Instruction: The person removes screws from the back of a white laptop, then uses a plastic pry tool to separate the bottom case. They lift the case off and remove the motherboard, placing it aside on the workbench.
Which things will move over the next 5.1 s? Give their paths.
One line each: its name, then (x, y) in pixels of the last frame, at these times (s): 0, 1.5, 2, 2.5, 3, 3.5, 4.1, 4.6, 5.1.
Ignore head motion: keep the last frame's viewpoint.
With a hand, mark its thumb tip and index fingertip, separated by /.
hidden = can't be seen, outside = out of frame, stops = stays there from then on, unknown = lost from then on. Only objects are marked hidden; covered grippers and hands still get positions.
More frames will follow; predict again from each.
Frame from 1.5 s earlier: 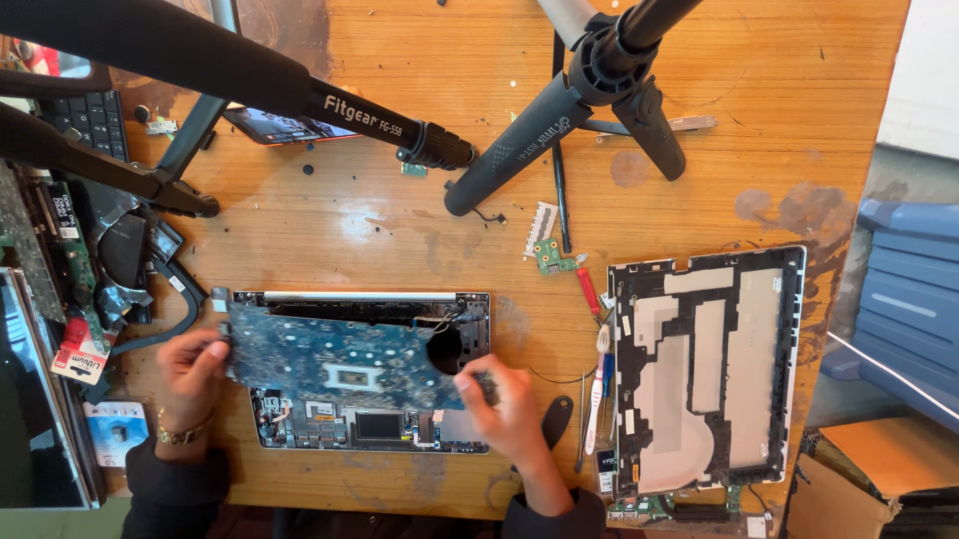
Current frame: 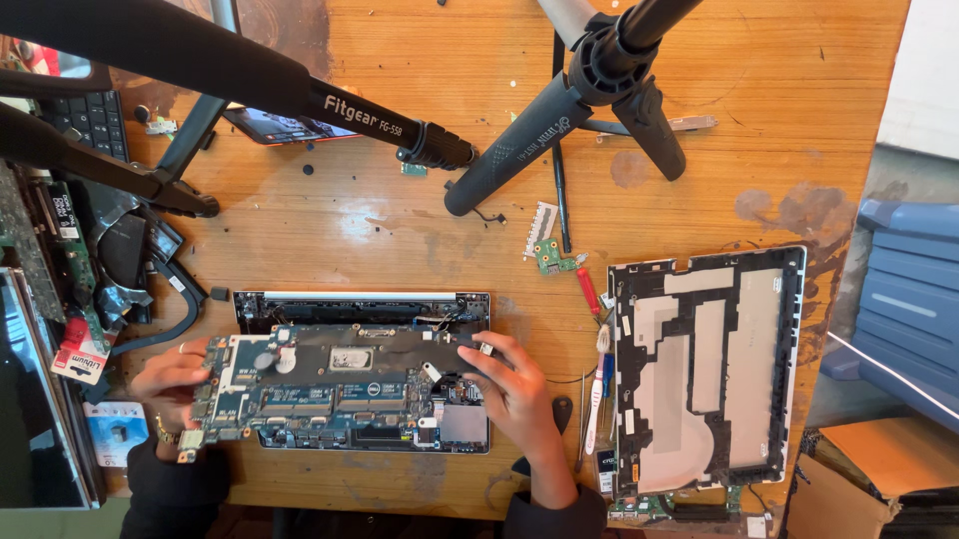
blue laptop motherboard: (333, 386) (637, 374) (649, 363) stops
left hand: (197, 424)/(207, 370) (202, 351)/(226, 344) (214, 345)/(229, 341) (219, 344)/(233, 340) (209, 332)/(211, 320) (213, 331)/(215, 302) (295, 464)/(247, 427) (238, 495)/(233, 442) (189, 494)/(221, 466)
right hand: (471, 372)/(462, 349) (644, 501)/(651, 485) (642, 478)/(655, 471) (637, 472)/(656, 474) (368, 454)/(387, 434) (428, 451)/(486, 401) (427, 460)/(485, 425) (454, 456)/(457, 433) (363, 468)/(359, 444)

